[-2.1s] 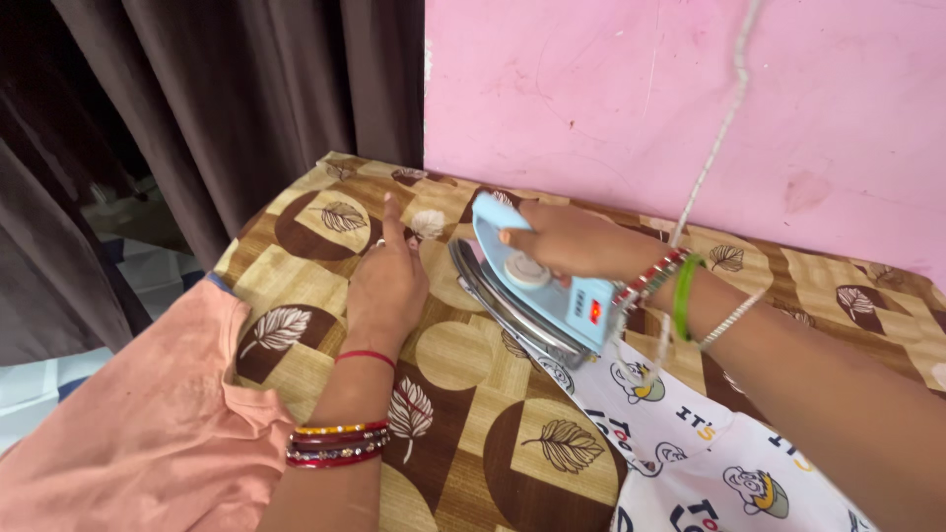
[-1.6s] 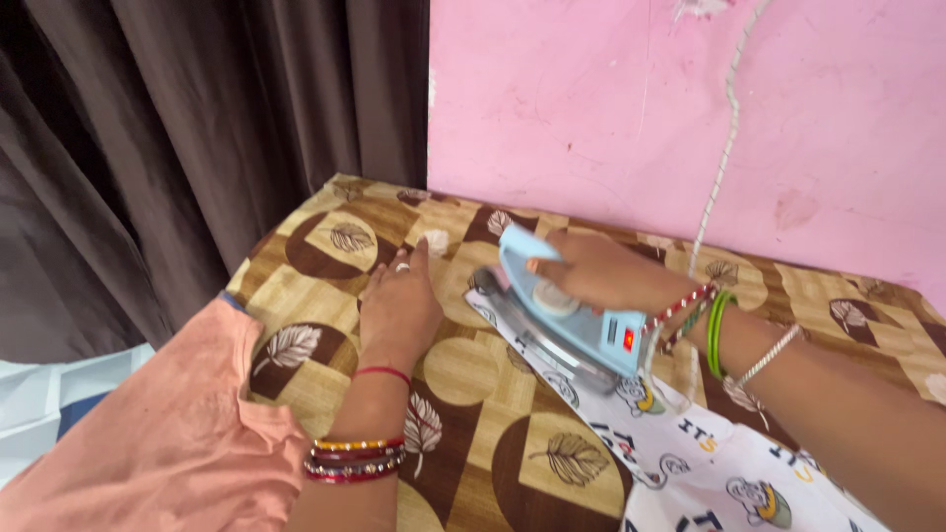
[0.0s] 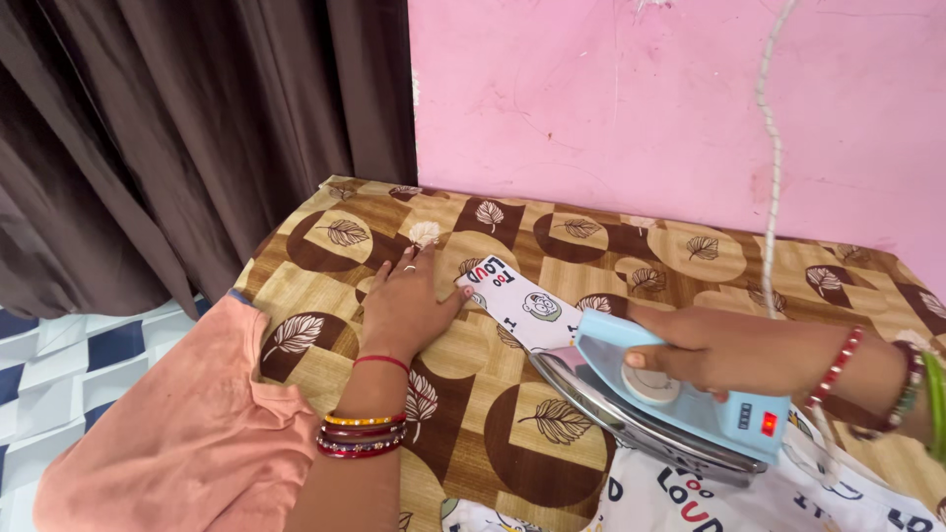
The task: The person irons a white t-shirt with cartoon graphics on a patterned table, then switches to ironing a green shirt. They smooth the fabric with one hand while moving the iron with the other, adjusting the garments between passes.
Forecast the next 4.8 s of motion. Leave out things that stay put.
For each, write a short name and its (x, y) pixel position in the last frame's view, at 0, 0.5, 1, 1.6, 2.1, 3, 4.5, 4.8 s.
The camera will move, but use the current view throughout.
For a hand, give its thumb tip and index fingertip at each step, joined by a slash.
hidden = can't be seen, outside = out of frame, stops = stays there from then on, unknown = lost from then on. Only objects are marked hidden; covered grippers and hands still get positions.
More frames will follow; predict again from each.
light blue iron: (658, 396) (542, 313) (606, 315) (627, 345) (641, 362) (614, 403) (524, 311) (541, 300)
left hand: (468, 289)/(425, 242) (424, 256)/(407, 231) (470, 285)/(472, 265) (468, 278)/(450, 279) (479, 291)/(454, 284) (490, 289)/(488, 271) (427, 253)/(424, 226) (413, 246)/(410, 226)
right hand: (618, 358)/(635, 355) (514, 269)/(536, 264) (582, 266)/(595, 263) (603, 314)/(622, 298) (644, 344)/(624, 326) (617, 376)/(617, 368) (520, 292)/(521, 281) (538, 278)/(541, 270)

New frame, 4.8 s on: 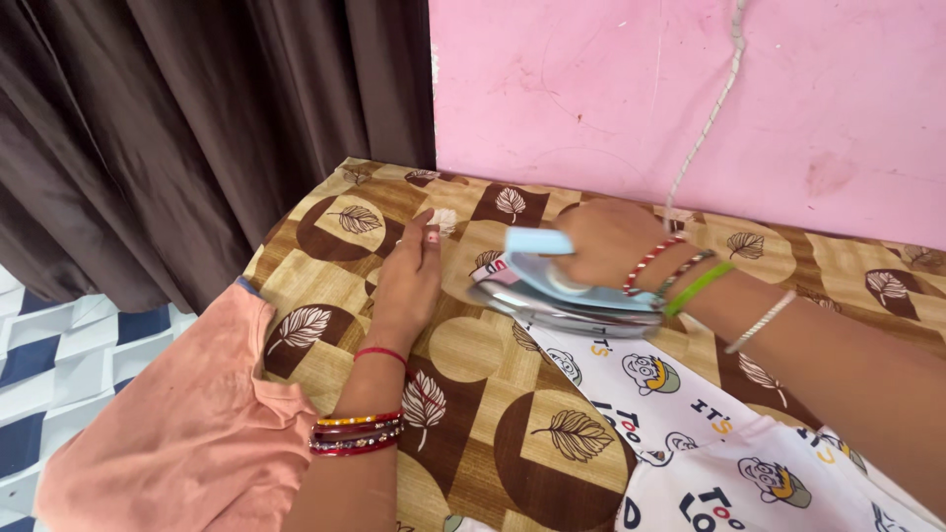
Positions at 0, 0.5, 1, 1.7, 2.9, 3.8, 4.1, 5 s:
light blue iron: (565, 288) (588, 293) (584, 323) (618, 282) (750, 163) (728, 162) stops
white cartoon-print t-shirt: (732, 473) (732, 473) (732, 473) (732, 473) (732, 473) (792, 511) (791, 521) (610, 491)
left hand: (433, 232)/(430, 211) (440, 241)/(437, 219) (445, 240)/(441, 217) (479, 258)/(452, 217) (612, 207)/(601, 166) (808, 436)/(817, 396) (823, 431)/(809, 405) (442, 258)/(432, 236)
right hand: (562, 265)/(565, 257) (582, 268)/(589, 262) (541, 294)/(577, 285) (610, 258)/(623, 232) (765, 161)/(798, 155) (911, 426)/(903, 386) (936, 488)/(910, 446) (809, 336)/(772, 320)

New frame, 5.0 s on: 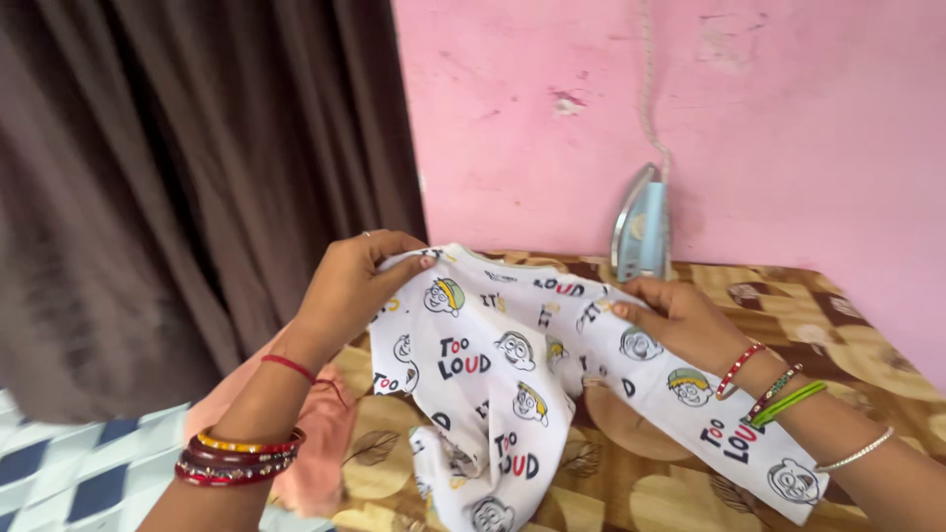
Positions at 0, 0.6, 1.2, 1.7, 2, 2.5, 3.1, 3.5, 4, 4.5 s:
white cartoon-print t-shirt: (503, 369) (167, 416) (84, 427) (225, 386) (256, 395) (287, 394) hidden hidden hidden hidden
left hand: (426, 264)/(425, 261) (5, 277)/outside outside (203, 277)/(211, 274) (275, 314)/(276, 298) (326, 297)/(327, 283) (759, 291)/(762, 276) outside outside outside
right hand: (615, 312)/(608, 311) (278, 333)/(287, 339) (166, 376)/(182, 381) (302, 366)/(313, 367) (311, 376)/(306, 364) (414, 359)/(391, 354) (816, 348)/(808, 328) outside outside outside

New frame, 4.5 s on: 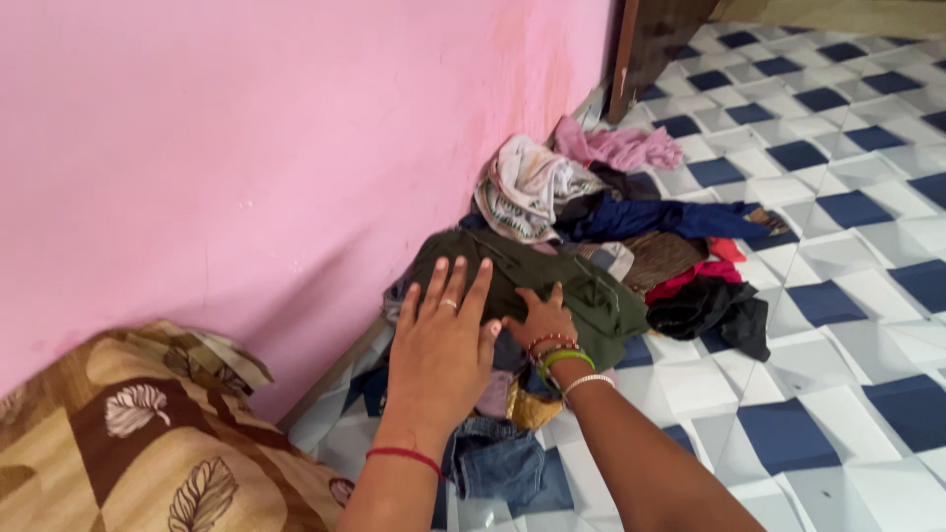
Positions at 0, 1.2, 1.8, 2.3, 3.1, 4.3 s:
dark green shirt: (532, 288) (370, 417) hidden hidden hidden hidden
left hand: (495, 324)/(485, 261) (346, 359)/(305, 222) unknown
right hand: (505, 323)/(521, 285) (320, 392)/(297, 247) unknown

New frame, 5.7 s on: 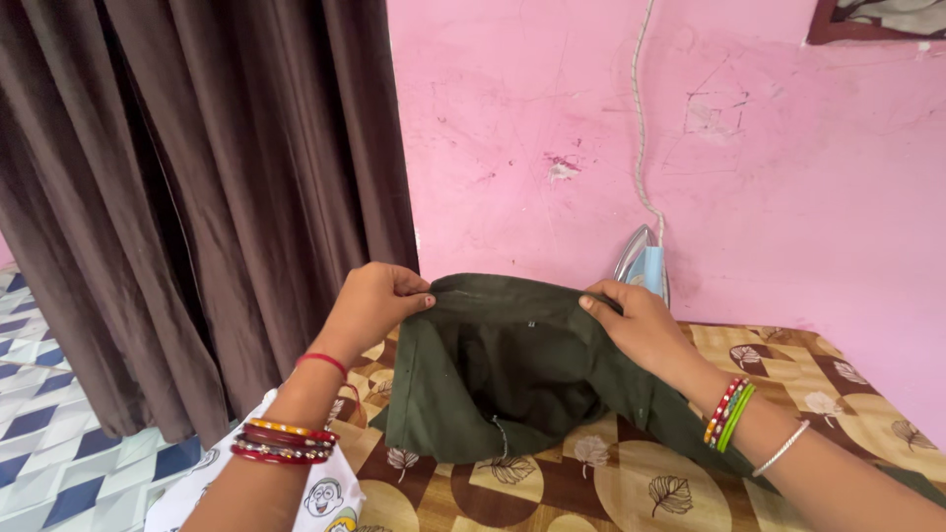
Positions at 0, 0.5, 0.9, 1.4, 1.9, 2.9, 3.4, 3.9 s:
dark green shirt: (510, 369) (500, 359) (475, 356) (282, 310) (437, 373) (527, 441) (518, 448) (518, 443)
left hand: (432, 302)/(425, 286) (419, 278)/(414, 263) (353, 261)/(351, 269) (107, 82)/(109, 86) (413, 214)/(408, 211) (620, 441)/(613, 402) (643, 424)/(638, 400) (657, 421)/(645, 389)
right hand: (584, 303)/(587, 306) (596, 327)/(601, 331) (541, 299)/(545, 307) (355, 268)/(351, 264) (529, 353)/(524, 326) (694, 497)/(683, 470) (670, 466)/(661, 441) (686, 417)/(692, 411)

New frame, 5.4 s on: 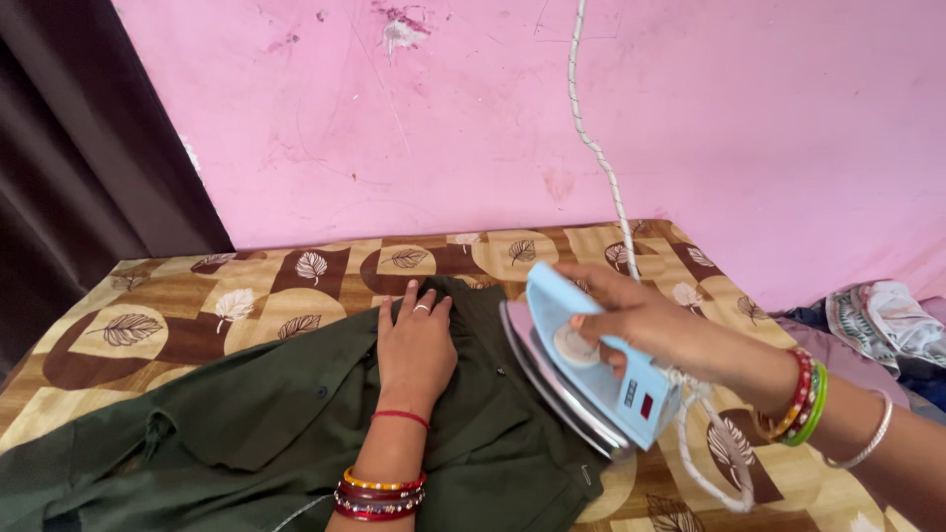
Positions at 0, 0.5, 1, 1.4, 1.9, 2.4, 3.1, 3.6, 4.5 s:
light blue iron: (588, 362) (508, 317) (556, 352) (479, 285) (496, 319) (501, 322) (514, 324) (612, 430) (581, 397)
left hand: (443, 321)/(445, 297) (445, 329)/(430, 297) (446, 329)/(430, 302) (439, 328)/(421, 288) (436, 327)/(420, 293) (433, 321)/(423, 288) (438, 323)/(432, 294) stops
right hand: (574, 328)/(549, 279) (491, 286)/(479, 236) (538, 316)/(513, 255) (467, 260)/(461, 214) (485, 289)/(470, 236) (491, 290)/(479, 240) (501, 293)/(486, 239) (588, 388)/(554, 315) (557, 362)/(532, 304)

